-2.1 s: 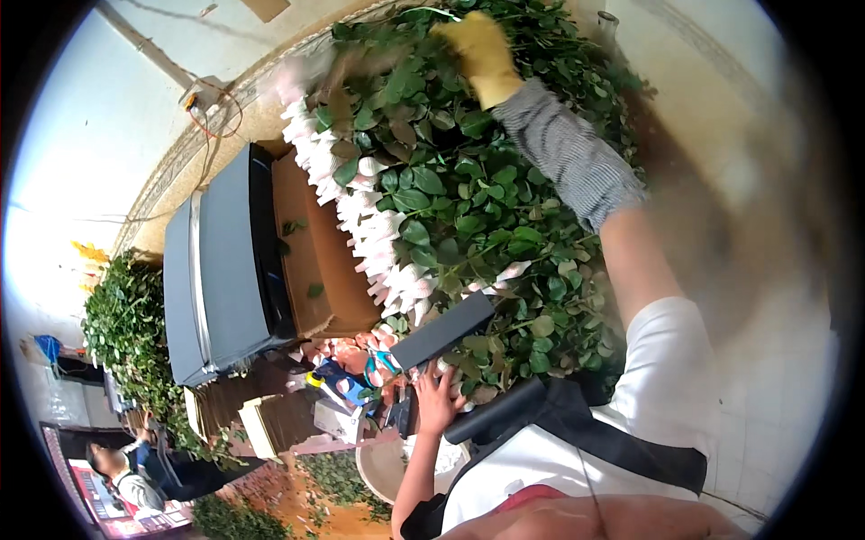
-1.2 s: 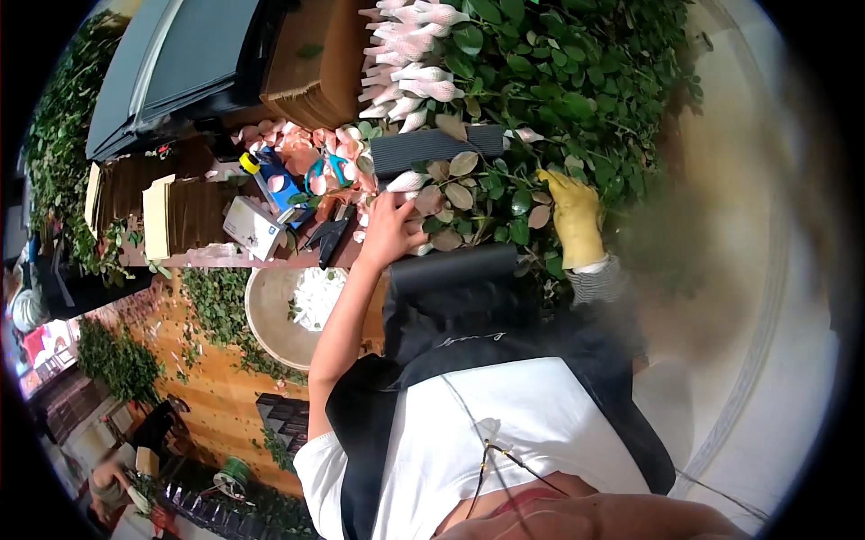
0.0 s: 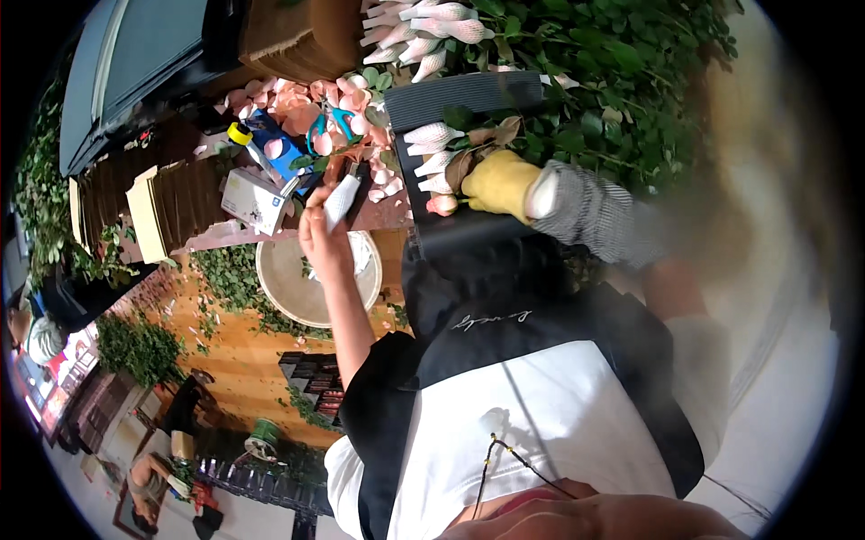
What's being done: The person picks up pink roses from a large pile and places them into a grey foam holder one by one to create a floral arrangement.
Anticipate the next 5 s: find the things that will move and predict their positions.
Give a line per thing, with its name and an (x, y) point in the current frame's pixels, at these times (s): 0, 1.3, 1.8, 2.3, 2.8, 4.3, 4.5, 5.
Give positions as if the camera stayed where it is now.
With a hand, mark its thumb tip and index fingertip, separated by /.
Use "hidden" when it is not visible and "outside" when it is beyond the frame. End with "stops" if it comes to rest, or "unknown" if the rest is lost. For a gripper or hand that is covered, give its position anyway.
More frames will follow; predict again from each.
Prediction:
pink rose with leafy stem: (466, 134) (466, 134) (466, 130) (448, 132) (432, 136) stops
pink rose with leafy stem: (446, 184) (446, 184) (446, 184) (446, 184) (446, 184) (471, 173) stops
white foam net sleeve: (428, 134) (428, 134) (428, 134) (394, 167) hidden hidden hidden hidden
white foam net sleeve: (435, 165) (348, 190) hidden hidden hidden hidden hidden hidden
white foam net sleeve: (424, 148) (424, 148) (373, 159) hidden hidden hidden hidden hidden
left hand: (331, 197)/(344, 195) (364, 181)/(369, 186) (375, 166)/(379, 168) (400, 180)/(395, 176) (339, 223)/(346, 226) (471, 191)/(458, 191) (467, 186)/(453, 184) (462, 186)/(452, 184)
right hand: (475, 207)/(473, 193) (477, 164)/(467, 142) (483, 140)/(487, 136) (478, 136)/(483, 128) (471, 181)/(477, 170) (489, 184)/(481, 167) stops

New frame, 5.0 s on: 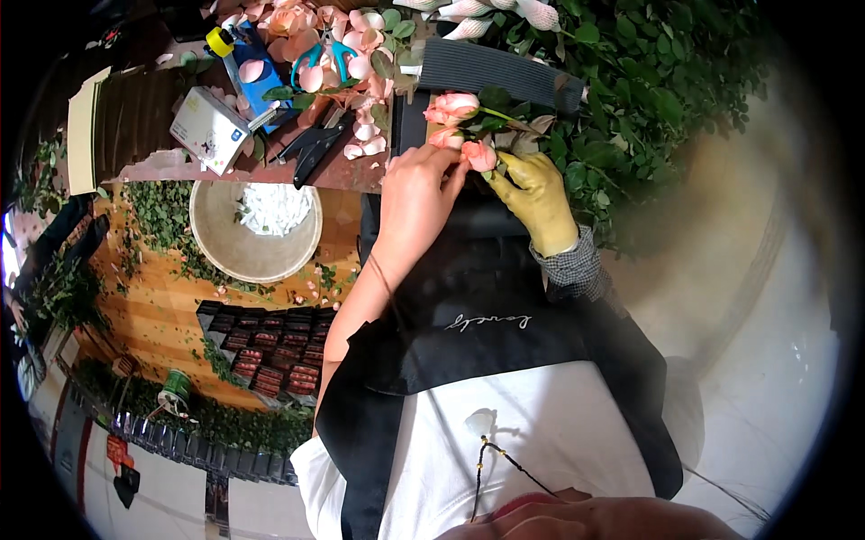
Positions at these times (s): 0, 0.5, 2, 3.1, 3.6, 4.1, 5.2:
pink rose with leafy stem: (480, 157) (472, 161) (441, 159) (441, 159) (441, 159) hidden hidden
left hand: (465, 169)/(454, 163) (394, 122)/(381, 137) (432, 185)/(422, 167) (455, 201)/(439, 186) (463, 196)/(455, 187) (462, 180)/(454, 170) (443, 131)/(422, 105)
right hand: (489, 174)/(489, 156) (488, 179)/(488, 156) (466, 166)/(475, 154) (447, 183)/(456, 160) (455, 161)/(468, 144) (458, 148)/(454, 138) (463, 141)/(468, 133)

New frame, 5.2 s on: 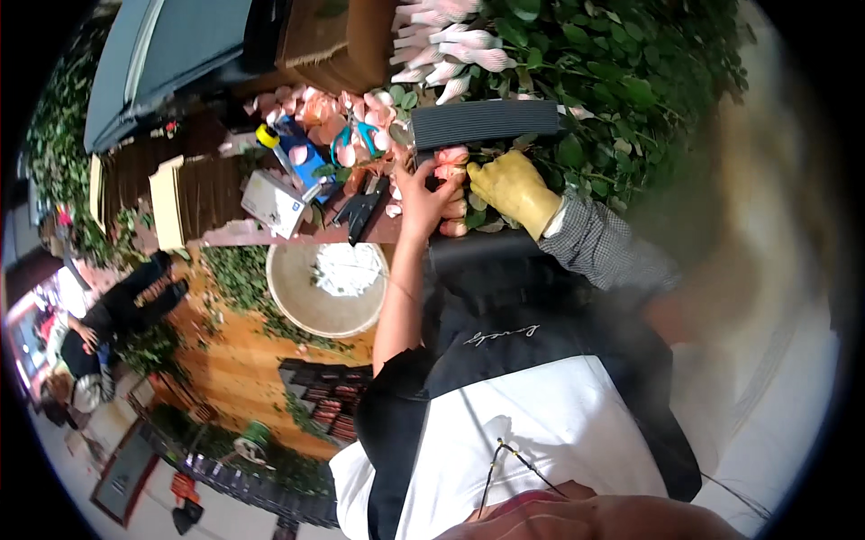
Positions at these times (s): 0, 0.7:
right hand: (480, 183)/(484, 175) (487, 213)/(467, 182)

